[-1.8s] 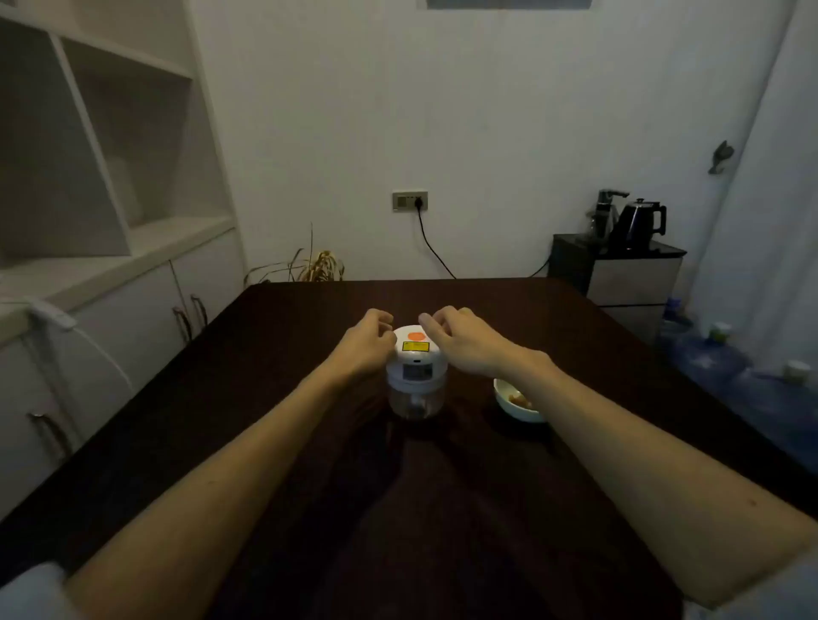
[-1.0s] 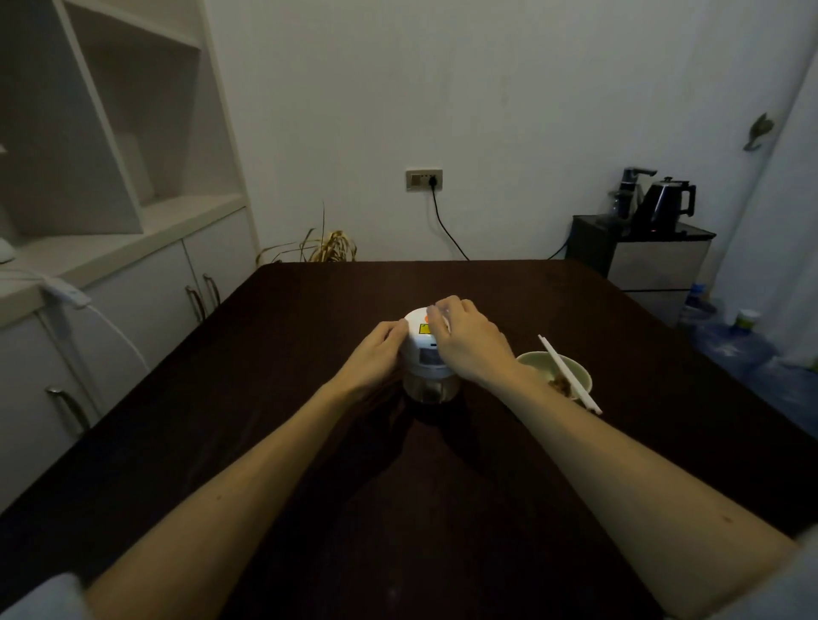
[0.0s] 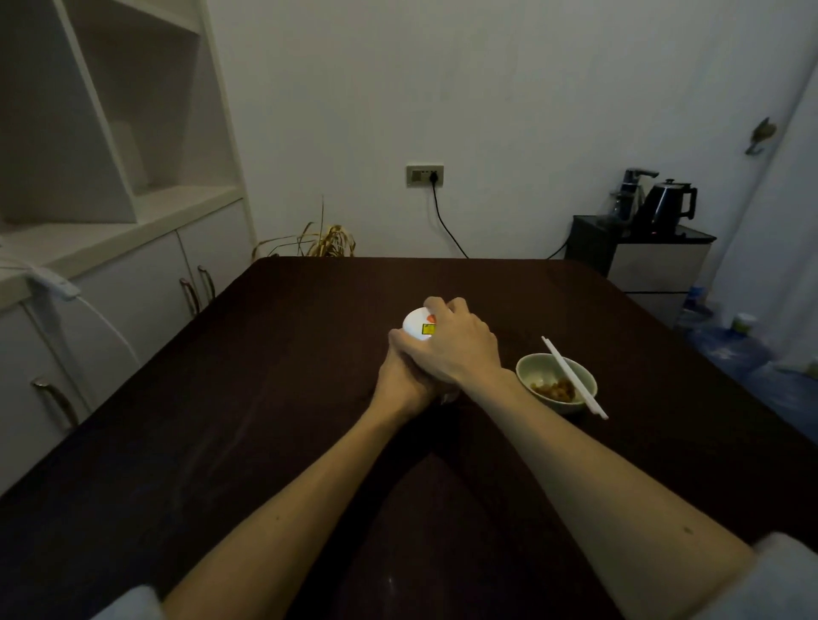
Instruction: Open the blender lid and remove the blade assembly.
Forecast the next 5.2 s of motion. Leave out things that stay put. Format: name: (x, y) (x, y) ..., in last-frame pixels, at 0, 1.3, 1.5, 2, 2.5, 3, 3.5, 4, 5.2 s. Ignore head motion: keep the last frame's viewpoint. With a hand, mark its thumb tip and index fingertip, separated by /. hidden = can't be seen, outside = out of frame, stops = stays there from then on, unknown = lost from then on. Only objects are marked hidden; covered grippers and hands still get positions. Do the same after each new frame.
white blender motor lid: (421, 329) (429, 320) (425, 308) (419, 287) (371, 305) (320, 341) (302, 366) (305, 369) (298, 375)
clear blender cup: (444, 391) (438, 378) stops
left hand: (456, 378)/(419, 324) (463, 374)/(431, 321) (464, 348)/(417, 293) (442, 318)/(391, 259) (390, 308)/(334, 261) (350, 356)/(291, 295) (330, 384)/(281, 322) (331, 369)/(293, 317) (449, 381)/(413, 322)
right hand: (392, 331)/(425, 302) (403, 302)/(427, 274) (408, 274)/(430, 265) (447, 255)/(425, 277) (407, 298)/(392, 281) (334, 303)/(340, 314) (314, 341)/(319, 342) (319, 338)/(333, 334) (429, 351)/(433, 347)

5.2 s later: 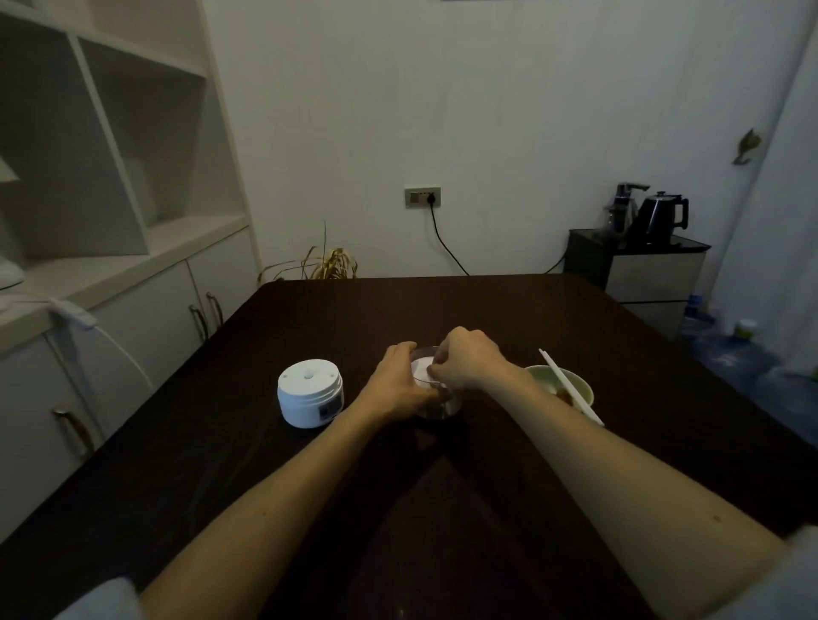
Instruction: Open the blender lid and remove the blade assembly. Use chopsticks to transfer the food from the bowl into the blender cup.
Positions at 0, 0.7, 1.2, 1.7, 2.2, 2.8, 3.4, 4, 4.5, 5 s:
white inner cover disc: (424, 371) (420, 372) (426, 362) (411, 347) (395, 412) (376, 462) (399, 460) stops
pair of white chopsticks: (570, 386) (570, 386) (570, 386) (570, 386) (570, 386) (570, 386) (570, 386) (570, 386) (589, 389) (603, 369)
left hand: (450, 395)/(414, 339) (447, 399)/(412, 344) (436, 395)/(402, 341) (390, 365)/(387, 347) (362, 340)/(367, 351) (378, 352)/(376, 364) (404, 335)/(405, 349) (532, 348)/(508, 342) (539, 363)/(531, 396) (539, 367)/(520, 379)
right hand: (430, 367)/(435, 363) (431, 378)/(435, 369) (430, 359)/(435, 368) (411, 336)/(408, 352) (392, 396)/(392, 400) (378, 451)/(375, 444) (433, 373)/(427, 370) (551, 360)/(568, 350) (567, 389)/(593, 393) (590, 381)/(597, 387)

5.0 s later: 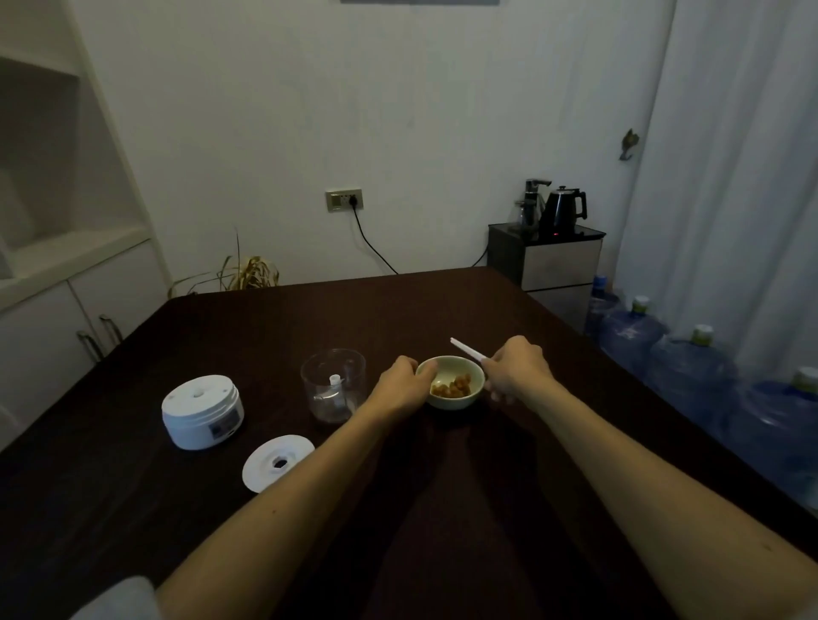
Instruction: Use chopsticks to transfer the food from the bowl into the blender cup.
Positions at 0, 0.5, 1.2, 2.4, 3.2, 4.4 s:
clear blender cup: (335, 385) (335, 385) (335, 385) (337, 385) (340, 385) (379, 388)
pair of white chopsticks: (476, 354) (419, 334) (364, 323) (406, 304) (436, 341) (459, 347)
left hand: (435, 358)/(423, 372) (392, 308)/(411, 319) (350, 318)/(360, 325) (366, 385)/(307, 341) (365, 395)/(316, 353) (402, 404)/(357, 352)
right hand: (484, 366)/(491, 371) (432, 338)/(419, 353) (394, 313)/(392, 321) (420, 253)/(414, 286) (433, 315)/(442, 333) (449, 324)/(456, 339)

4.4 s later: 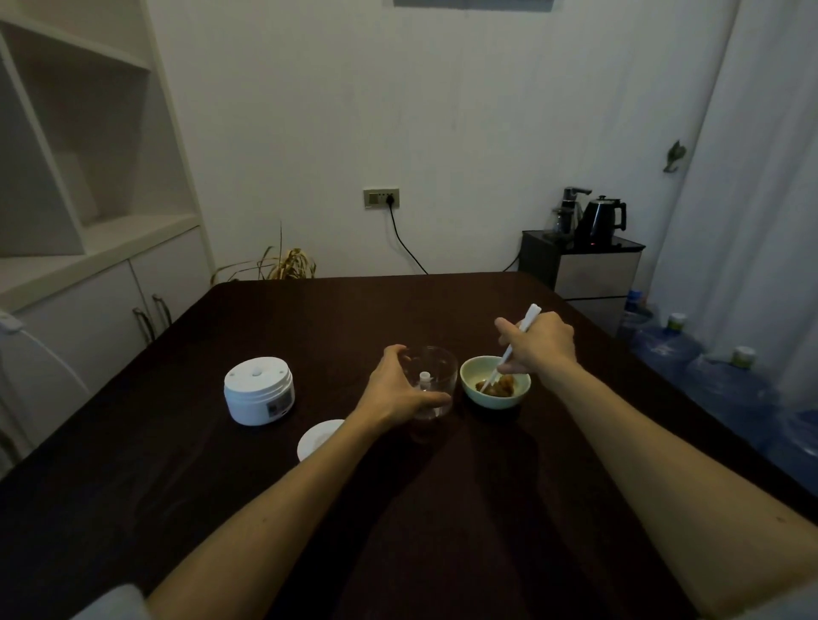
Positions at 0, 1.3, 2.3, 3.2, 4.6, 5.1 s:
pair of white chopsticks: (511, 346) (455, 332) (460, 327) (499, 346) (533, 331) (483, 321)
brown food piece: (483, 386) (411, 365) hidden hidden hidden hidden
brown food piece: hidden hidden hidden (492, 389) (476, 342) (440, 357)
right hand: (498, 324)/(503, 339) (452, 308)/(449, 325) (450, 304)/(451, 318) (474, 344)/(479, 340) (534, 309)/(531, 319) (476, 293)/(477, 312)

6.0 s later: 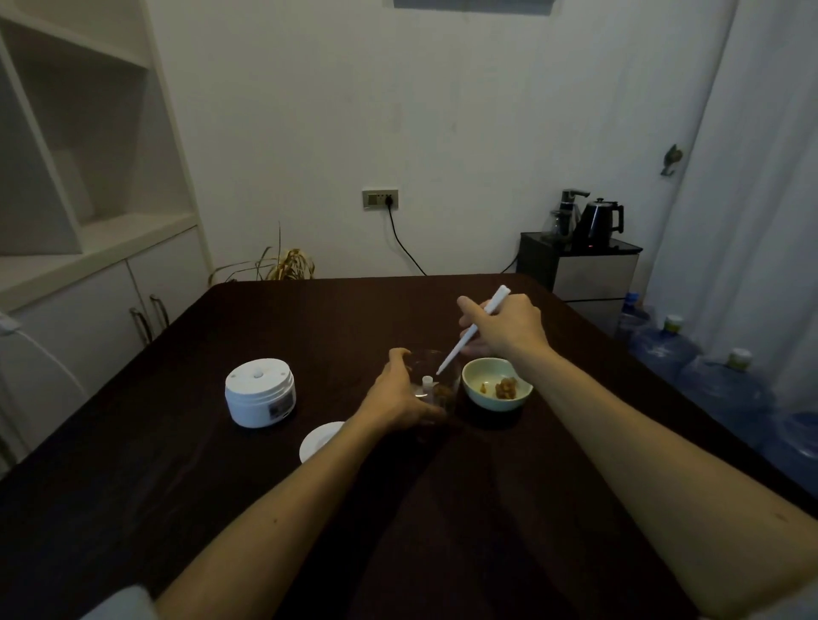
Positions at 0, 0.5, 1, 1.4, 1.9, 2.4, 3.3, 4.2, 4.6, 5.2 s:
pair of white chopsticks: (473, 330) (514, 320) (524, 338) (524, 355) (535, 354) (549, 355) (466, 336) (465, 340) (482, 331) (506, 357)
brown food piece: (506, 387) (506, 387) (506, 387) (506, 387) (506, 389) (498, 370) (424, 373) hidden hidden hidden
right hand: (458, 303)/(462, 321) (513, 296)/(514, 309) (509, 313)/(532, 325) (512, 332)/(534, 340) (525, 334)/(545, 340) (546, 337)/(553, 344) (456, 313)/(459, 324) (449, 322)/(453, 334) (491, 308)/(476, 327) (488, 340)/(482, 329)

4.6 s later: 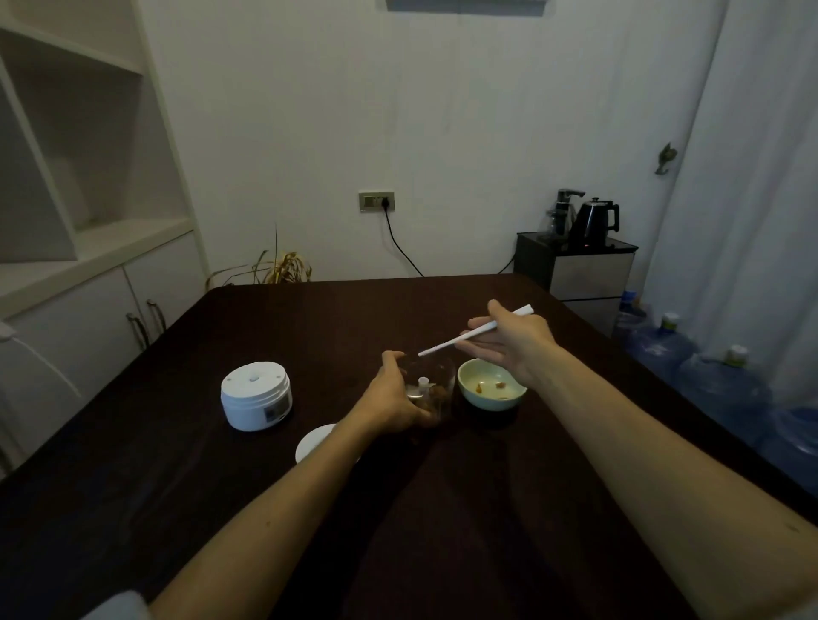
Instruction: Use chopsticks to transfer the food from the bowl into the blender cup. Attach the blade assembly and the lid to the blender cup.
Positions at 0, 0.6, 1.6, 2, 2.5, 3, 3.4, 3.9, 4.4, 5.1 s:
white inner cover disc: (317, 444) (317, 444) (317, 444) (317, 444) (317, 444) (317, 444) (317, 444) (317, 444) (299, 463) (316, 414)
clear blender cup: (426, 387) (428, 388) (429, 388) (427, 386) (396, 377) (366, 378) (358, 381) (331, 396) stops
pair of white chopsticks: (477, 331) (501, 357) (493, 376) stops
left hand: (439, 416)/(404, 352) (438, 416)/(402, 351) (441, 414)/(403, 350) (444, 412)/(402, 353) (412, 405)/(378, 348) (394, 407)/(361, 352) (388, 413)/(356, 354) (331, 386)/(327, 368) (320, 381)/(319, 383) (320, 357)/(326, 364)
right hand: (485, 308)/(471, 328) (483, 340)/(477, 329) (459, 423)/(471, 368) (434, 396)/(452, 347) (406, 392)/(420, 349) (392, 392)/(403, 337) (371, 387)/(392, 337) (348, 370)/(348, 371) (319, 446)/(328, 440) (344, 399)/(346, 404)

